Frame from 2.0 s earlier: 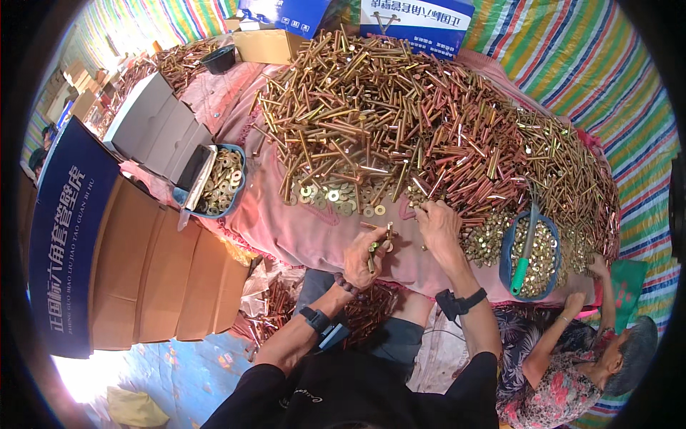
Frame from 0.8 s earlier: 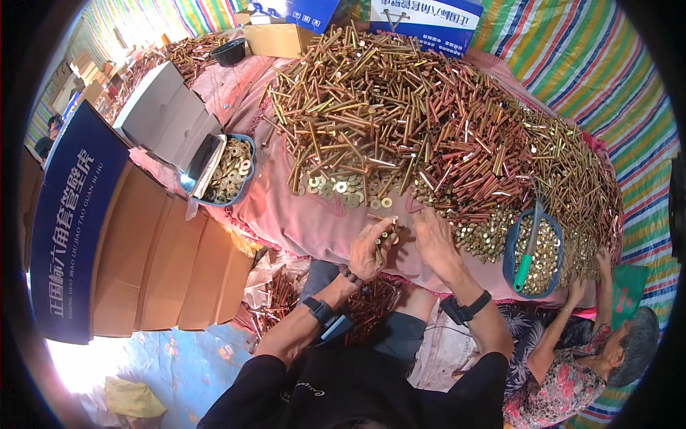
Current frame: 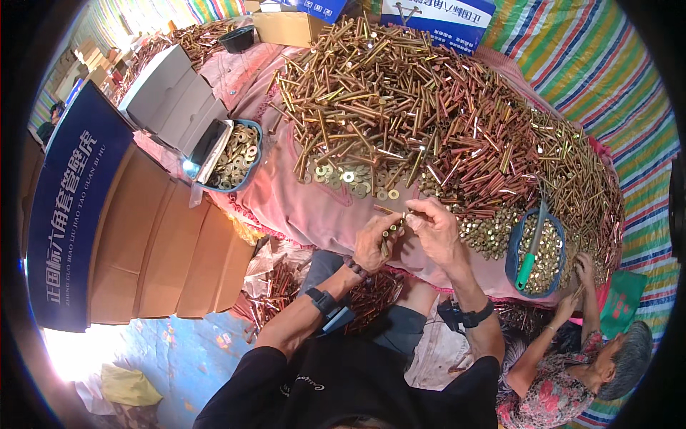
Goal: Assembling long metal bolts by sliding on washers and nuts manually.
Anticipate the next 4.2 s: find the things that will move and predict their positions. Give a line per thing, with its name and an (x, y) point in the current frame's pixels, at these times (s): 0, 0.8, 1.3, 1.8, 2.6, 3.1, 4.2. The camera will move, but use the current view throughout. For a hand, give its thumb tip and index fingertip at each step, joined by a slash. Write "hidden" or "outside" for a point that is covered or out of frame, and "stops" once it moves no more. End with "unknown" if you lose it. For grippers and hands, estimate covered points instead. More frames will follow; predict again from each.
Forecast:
bunch of long brass bolts: (390, 233) (398, 234) (395, 234) (391, 234) (387, 238) (365, 222) (367, 225)
long anchor bolt: (404, 219) (411, 221) (410, 222) (408, 222) (402, 228) (399, 272) hidden
copper-colored metal sleeve: (383, 209) (383, 209) (383, 209) (383, 209) (383, 209) (383, 209) (405, 203)
left hand: (393, 230)/(399, 215) (397, 239)/(404, 217) (398, 239)/(402, 217) (391, 239)/(401, 218) (390, 237)/(401, 223) (386, 215)/(386, 206) (384, 218)/(385, 210)
right hand: (410, 219)/(409, 205) (411, 220)/(416, 212) (407, 220)/(415, 217) (402, 219)/(411, 213) (401, 223)/(413, 219) (405, 249)/(416, 253) (409, 217)/(415, 216)

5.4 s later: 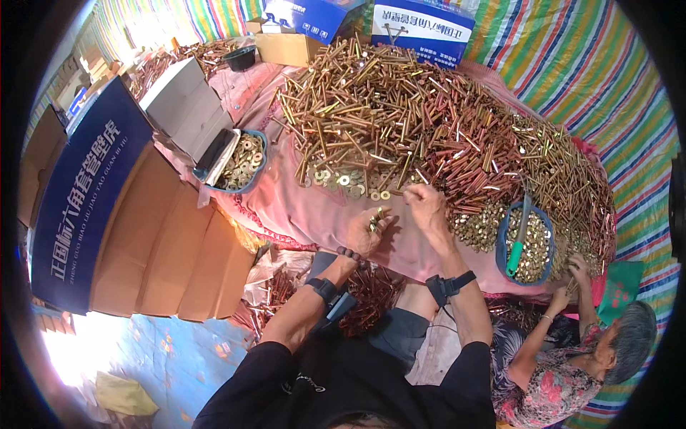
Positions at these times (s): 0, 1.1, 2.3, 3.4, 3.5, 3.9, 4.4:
right hand: (406, 195)/(406, 190) (392, 204)/(398, 219) (400, 192)/(411, 168) (402, 204)/(402, 196) (417, 194)/(417, 187) (417, 192)/(411, 191) (395, 209)/(393, 203)

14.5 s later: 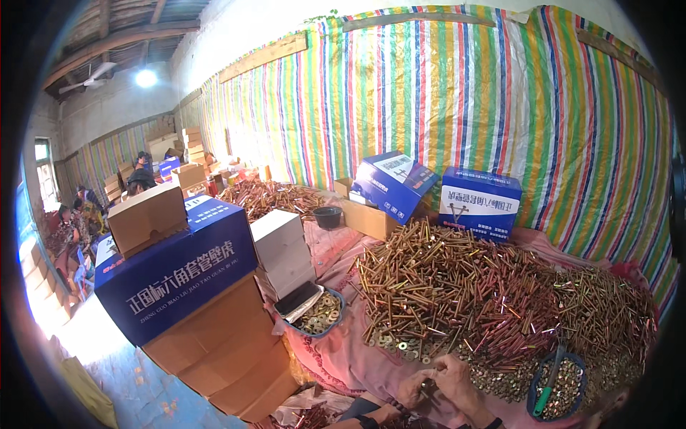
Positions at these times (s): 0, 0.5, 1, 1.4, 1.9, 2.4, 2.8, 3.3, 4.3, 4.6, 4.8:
bunch of long brass bolts: hidden hidden (416, 384) (413, 369) (402, 379) (412, 380) (426, 385) (423, 389) (427, 391) stops
long anchor bolt: (437, 368) (438, 369) (441, 380) (410, 414) hidden hidden hidden hidden hidden hidden hidden
long anchor bolt: hidden hidden hidden hidden (405, 368) (417, 367) (431, 376) (430, 378) (432, 379) stops
copper-colored metal sleeve: hidden hidden hidden hidden hidden hidden hidden hidden (469, 358) (451, 371) (446, 376)
right hand: (426, 371)/(436, 368) (429, 371)/(438, 367) (455, 367)/(457, 364) (417, 419)/(421, 415) (435, 373)/(438, 372) (436, 358)/(441, 360) (441, 366)/(438, 374) (471, 364)/(473, 360) (486, 351)/(484, 350) (467, 366)/(468, 364) (457, 378)/(460, 374)

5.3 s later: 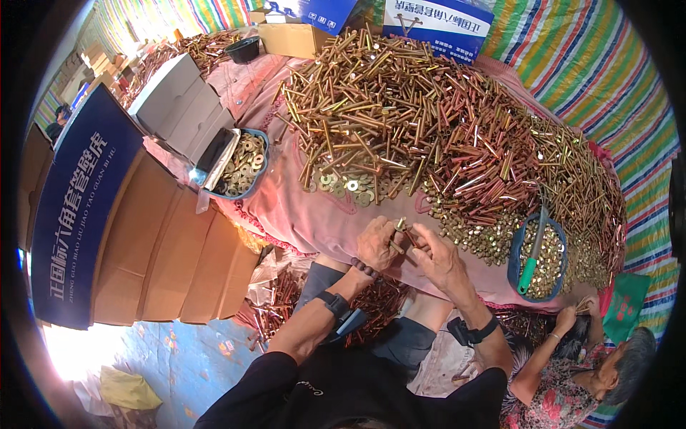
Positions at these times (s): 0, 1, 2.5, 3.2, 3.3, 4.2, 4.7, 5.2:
copper-colored metal sleeve: (412, 237) (413, 214) hidden hidden hidden hidden hidden hidden
right hand: (416, 253)/(417, 226) (407, 221)/(415, 195) (425, 200)/(429, 196) (410, 219)/(406, 206) (408, 220)/(403, 208) (404, 223)/(401, 210) (395, 224)/(406, 216) (403, 222)/(404, 214)

